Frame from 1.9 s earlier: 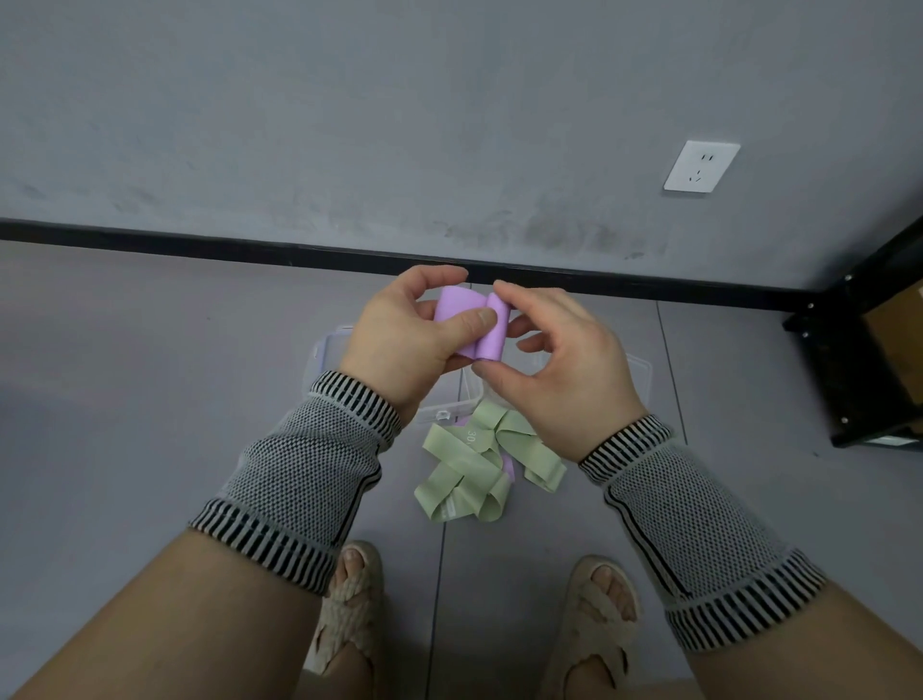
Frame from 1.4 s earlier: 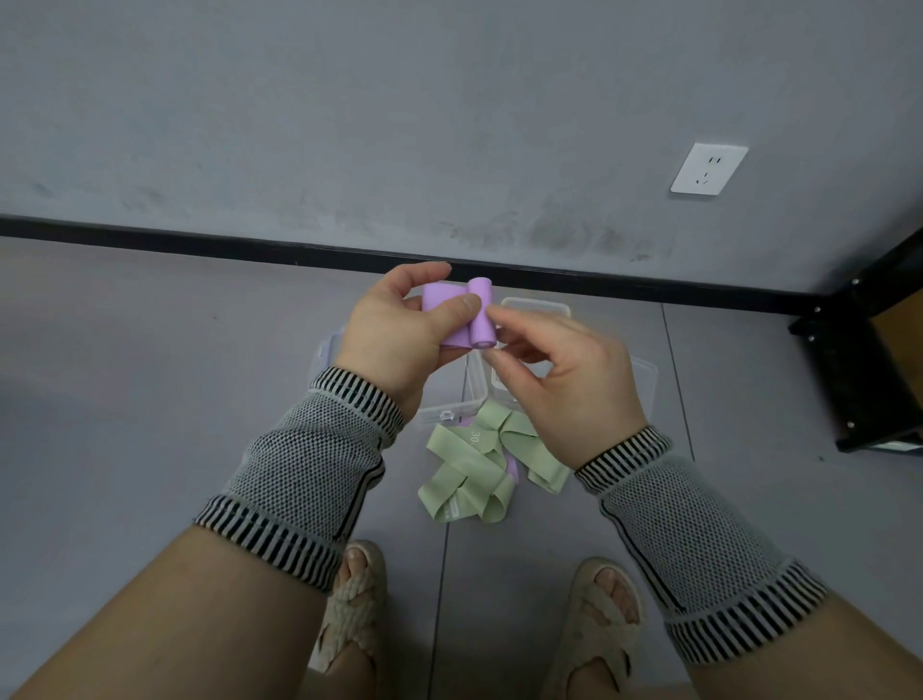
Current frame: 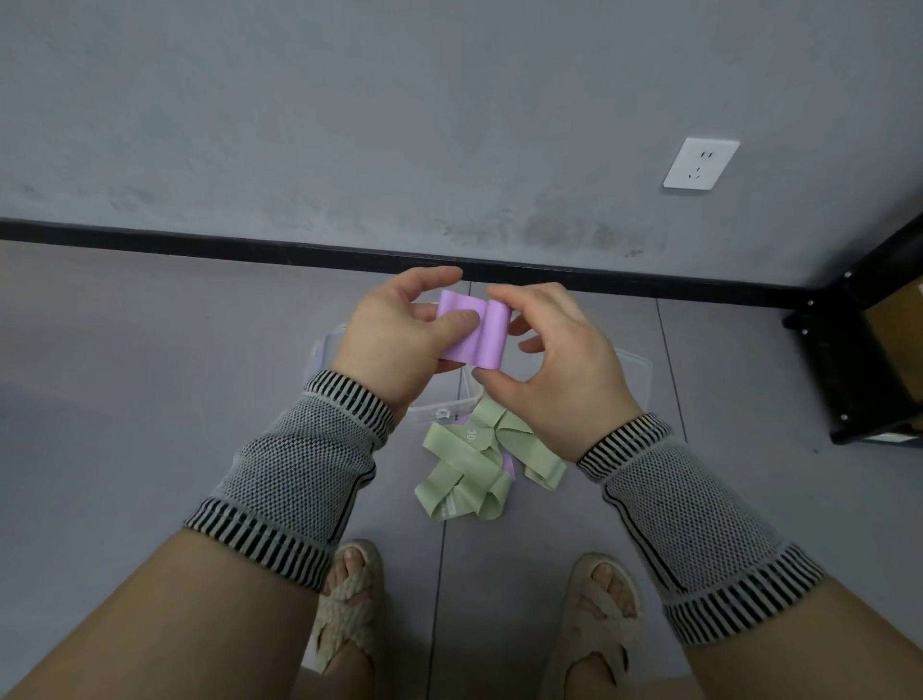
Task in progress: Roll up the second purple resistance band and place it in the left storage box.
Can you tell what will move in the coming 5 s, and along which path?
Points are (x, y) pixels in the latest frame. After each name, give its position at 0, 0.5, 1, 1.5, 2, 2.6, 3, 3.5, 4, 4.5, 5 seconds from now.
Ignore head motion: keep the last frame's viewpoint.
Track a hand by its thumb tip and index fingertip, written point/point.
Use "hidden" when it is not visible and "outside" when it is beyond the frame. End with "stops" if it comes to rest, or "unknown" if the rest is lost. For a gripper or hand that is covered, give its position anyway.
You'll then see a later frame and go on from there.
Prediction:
purple resistance band: (479, 331) (480, 336) (488, 327) (489, 334) (497, 327) (500, 335) (481, 314) (499, 313) (498, 314) (495, 317) (475, 324)
left hand: (471, 314)/(466, 274) (476, 316)/(472, 281) (488, 316)/(476, 278) (476, 322)/(472, 288) (493, 322)/(494, 295) (496, 323)/(490, 295) (477, 306)/(476, 291) (471, 303)/(476, 288) (477, 319)/(478, 302) (471, 316)/(473, 300) (447, 327)/(447, 305)
right hand: (475, 363)/(485, 286) (482, 369)/(480, 294) (466, 360)/(487, 277) (476, 371)/(482, 287) (473, 359)/(490, 278) (475, 366)/(486, 298) (489, 335)/(496, 294) (525, 313)/(515, 287) (526, 311)/(522, 300) (519, 313)/(523, 303) (496, 324)/(499, 306)

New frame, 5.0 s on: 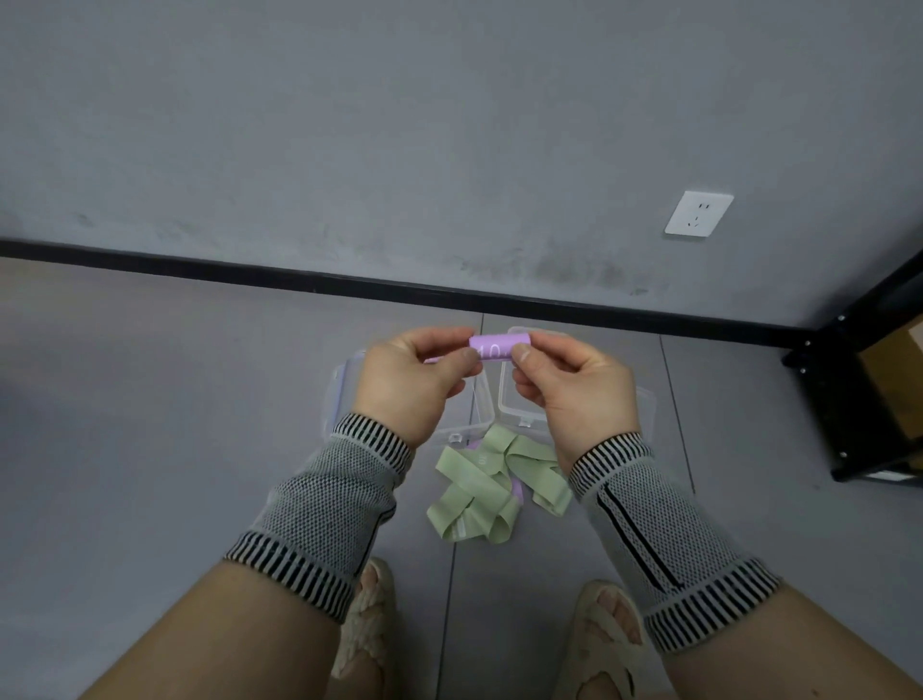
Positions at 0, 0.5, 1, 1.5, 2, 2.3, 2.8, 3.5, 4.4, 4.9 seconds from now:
purple resistance band: (499, 345) (450, 315) (450, 367) (430, 357) stops
left hand: (475, 348)/(476, 328) (425, 316)/(428, 303) (405, 375)/(410, 361) (413, 367)/(405, 347) stops
right hand: (517, 346)/(519, 331) (468, 315)/(469, 308) (459, 366)/(462, 363) (438, 357)/(439, 357) (433, 355)/(435, 357) (434, 358)/(439, 359) (431, 362)/(437, 360) (431, 362)/(438, 357) stops

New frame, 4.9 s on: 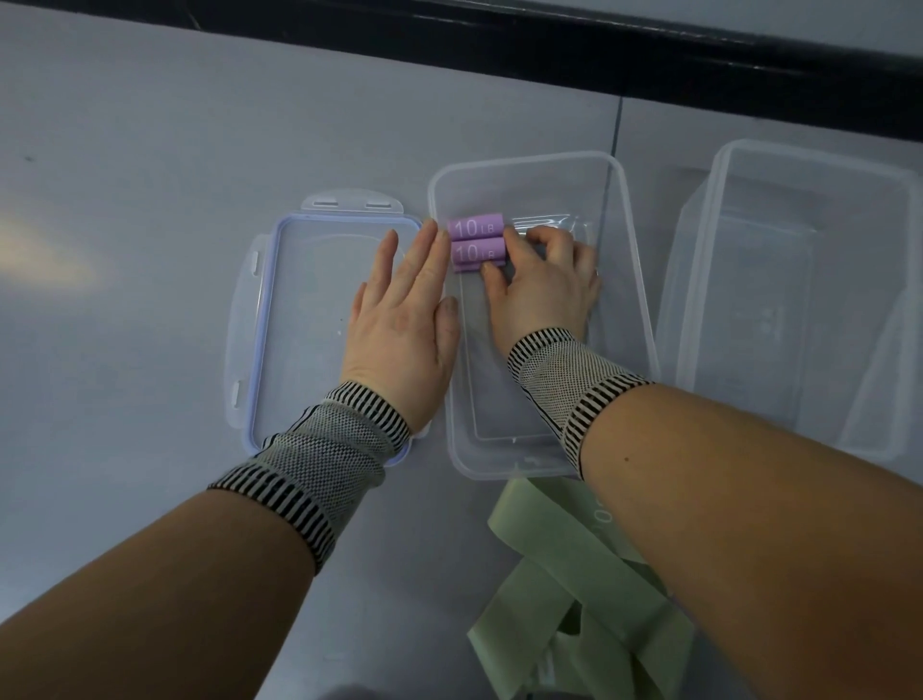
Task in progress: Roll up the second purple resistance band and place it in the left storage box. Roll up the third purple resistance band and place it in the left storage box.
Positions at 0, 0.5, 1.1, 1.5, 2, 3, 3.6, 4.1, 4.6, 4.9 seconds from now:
purple resistance band: (689, 589) (689, 589) (689, 589) (689, 589) (689, 589) (670, 551) outside hidden hidden hidden
pile of green resistance bands: (580, 585) (580, 585) (580, 585) (623, 570) (655, 610) (696, 653) outside stops
left hand: (446, 297)/(437, 232) (469, 301)/(447, 219) (575, 610)/(581, 516) (566, 553)/(563, 469) (589, 560)/(566, 519) (653, 571)/(676, 582) (797, 628)/(891, 663) unknown
right hand: (488, 259)/(505, 223) (493, 285)/(531, 203) (723, 568)/(731, 506) (662, 541)/(683, 462) (710, 613)/(710, 530) (738, 601)/(727, 533) outside unknown

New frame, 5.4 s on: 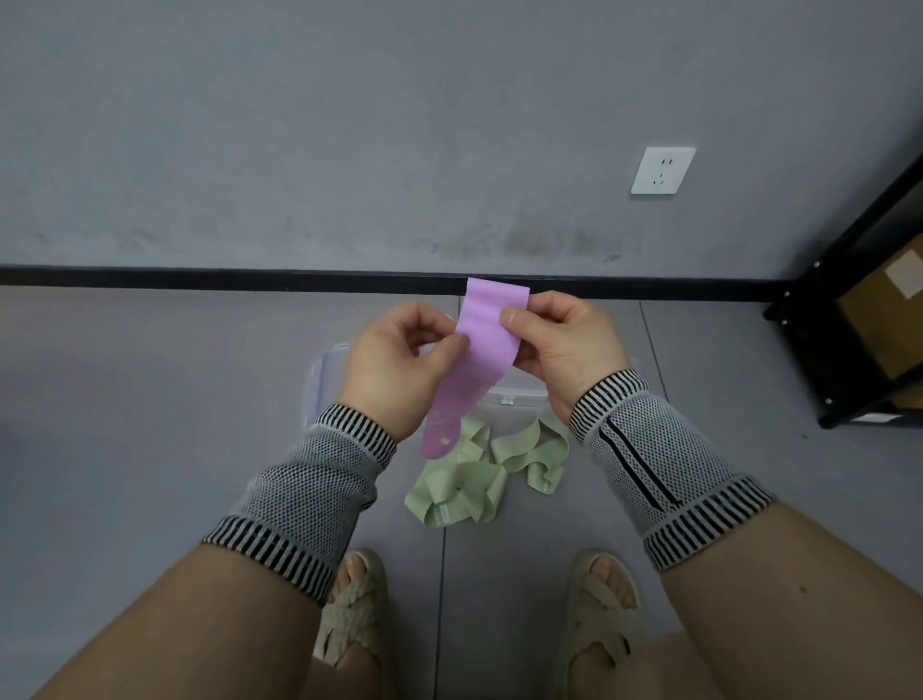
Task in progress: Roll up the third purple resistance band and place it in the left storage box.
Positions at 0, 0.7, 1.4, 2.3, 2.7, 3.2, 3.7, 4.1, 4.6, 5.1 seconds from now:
purple resistance band: (479, 357) (474, 368) (466, 366) (430, 336) (451, 327) (468, 341) (478, 345) (502, 351) (457, 361) (485, 375)
left hand: (468, 336)/(459, 333) (460, 333)/(469, 284) (444, 320)/(440, 276) (406, 295)/(404, 266) (413, 306)/(415, 269) (436, 320)/(425, 276) (398, 343)/(385, 316) (481, 336)/(471, 307) (458, 316)/(451, 281) (475, 326)/(479, 307)
right hand: (499, 316)/(505, 313) (492, 318)/(504, 289) (480, 332)/(495, 298) (462, 342)/(471, 316) (477, 330)/(488, 316) (510, 297)/(521, 290) (574, 276)/(587, 271) (505, 296)/(516, 290) (476, 320)/(482, 314) (501, 295)/(477, 305)

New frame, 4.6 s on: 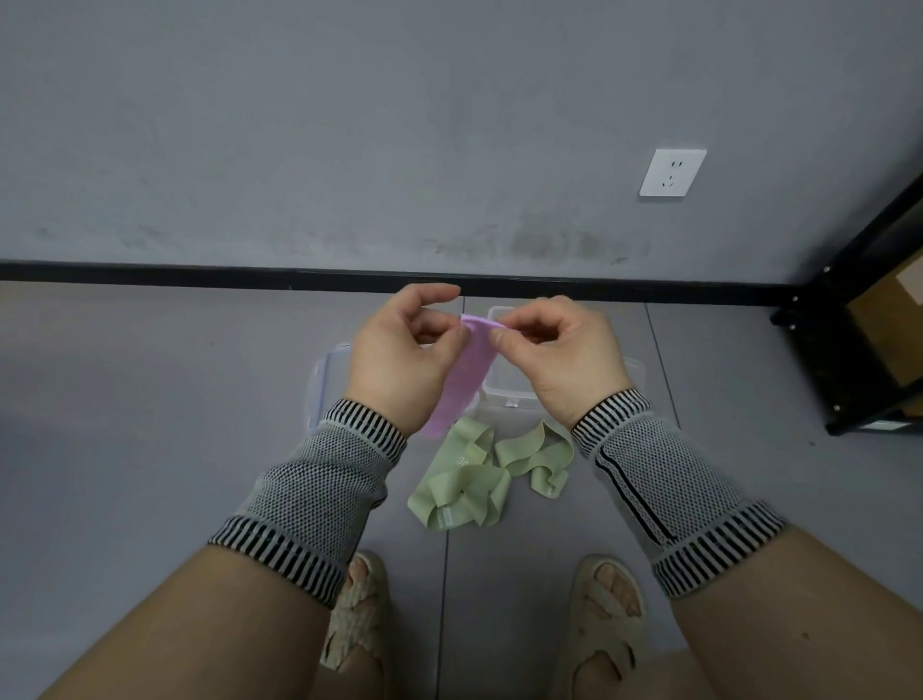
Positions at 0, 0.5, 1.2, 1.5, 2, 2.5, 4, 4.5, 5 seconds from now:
purple resistance band: (466, 369) (494, 384) (492, 381) (479, 377) (484, 385) (464, 391) (485, 406) (484, 389) (475, 393)
left hand: (466, 324)/(460, 288) (485, 334)/(489, 315) (477, 320)/(477, 315) (468, 324)/(479, 323) (472, 317)/(479, 328) (475, 336)/(482, 342) (479, 337)/(491, 330) (486, 331)/(485, 329) (477, 335)/(477, 325)
right hand: (485, 328)/(492, 322) (512, 303)/(487, 314) (497, 310)/(493, 322) (512, 312)/(498, 302) (489, 322)/(490, 313) (491, 333)/(474, 329) (492, 341)/(498, 330) (490, 332)/(492, 326) (484, 330)/(485, 325)

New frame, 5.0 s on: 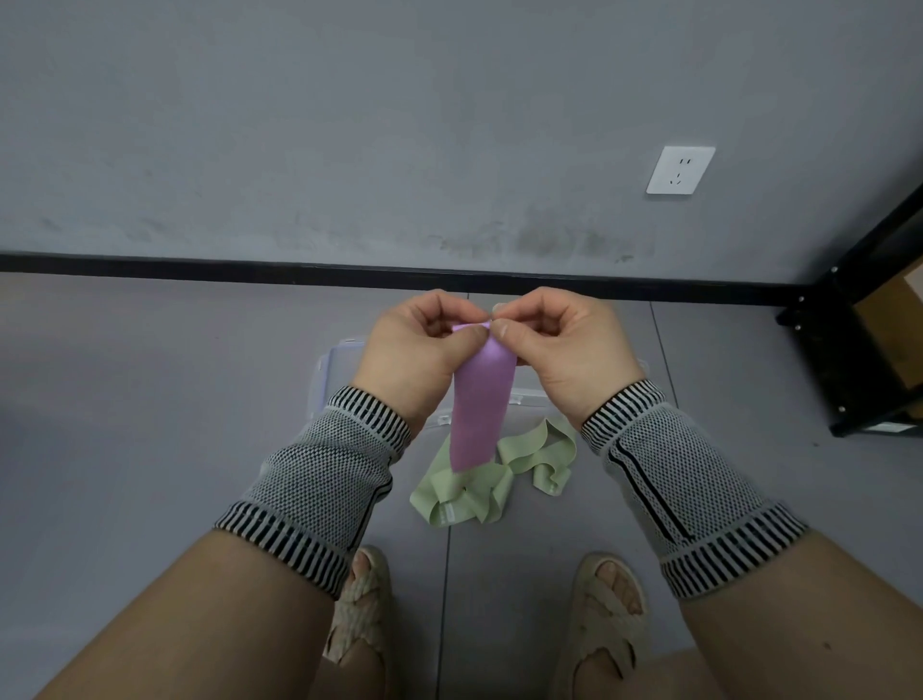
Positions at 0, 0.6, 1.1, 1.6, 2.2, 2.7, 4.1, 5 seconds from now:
purple resistance band: (482, 390) (471, 386) (494, 364) (487, 385) (480, 377) (487, 371) (488, 365) (490, 355)
left hand: (484, 331)/(484, 321) (483, 323)/(481, 315) (479, 326)/(479, 314) (476, 329)/(481, 318) (477, 319)/(477, 310) (474, 327)/(473, 315) (479, 326)/(484, 305) (468, 310)/(470, 305)
right hand: (491, 327)/(493, 322) (496, 325)/(508, 301) (510, 319)/(516, 315) (505, 325)/(500, 315) (509, 325)/(508, 312) (506, 328)/(503, 306) (509, 320)/(515, 307) (515, 317)/(506, 303)

